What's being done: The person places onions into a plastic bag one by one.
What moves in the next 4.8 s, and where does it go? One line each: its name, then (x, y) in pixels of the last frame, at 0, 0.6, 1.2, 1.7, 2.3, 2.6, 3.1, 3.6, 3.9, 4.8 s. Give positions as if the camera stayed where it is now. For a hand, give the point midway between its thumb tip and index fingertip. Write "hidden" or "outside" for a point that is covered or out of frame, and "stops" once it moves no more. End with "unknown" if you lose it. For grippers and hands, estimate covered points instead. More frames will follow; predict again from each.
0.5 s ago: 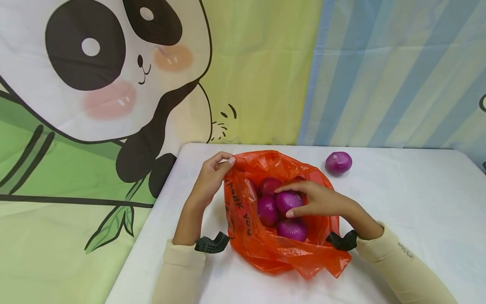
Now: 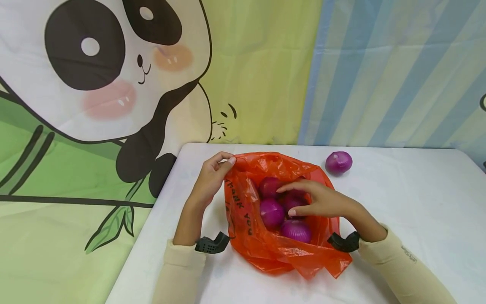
right hand: (282, 204) (289, 196) (317, 168) (325, 161) (338, 157) (345, 155) (340, 159) (337, 163) (338, 161) (332, 154)

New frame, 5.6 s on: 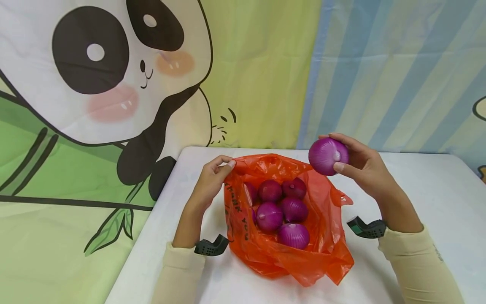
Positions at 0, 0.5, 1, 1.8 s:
purple onion: (328, 156) (302, 176) (279, 202) hidden
right hand: (331, 152) (301, 172) (274, 199) unknown

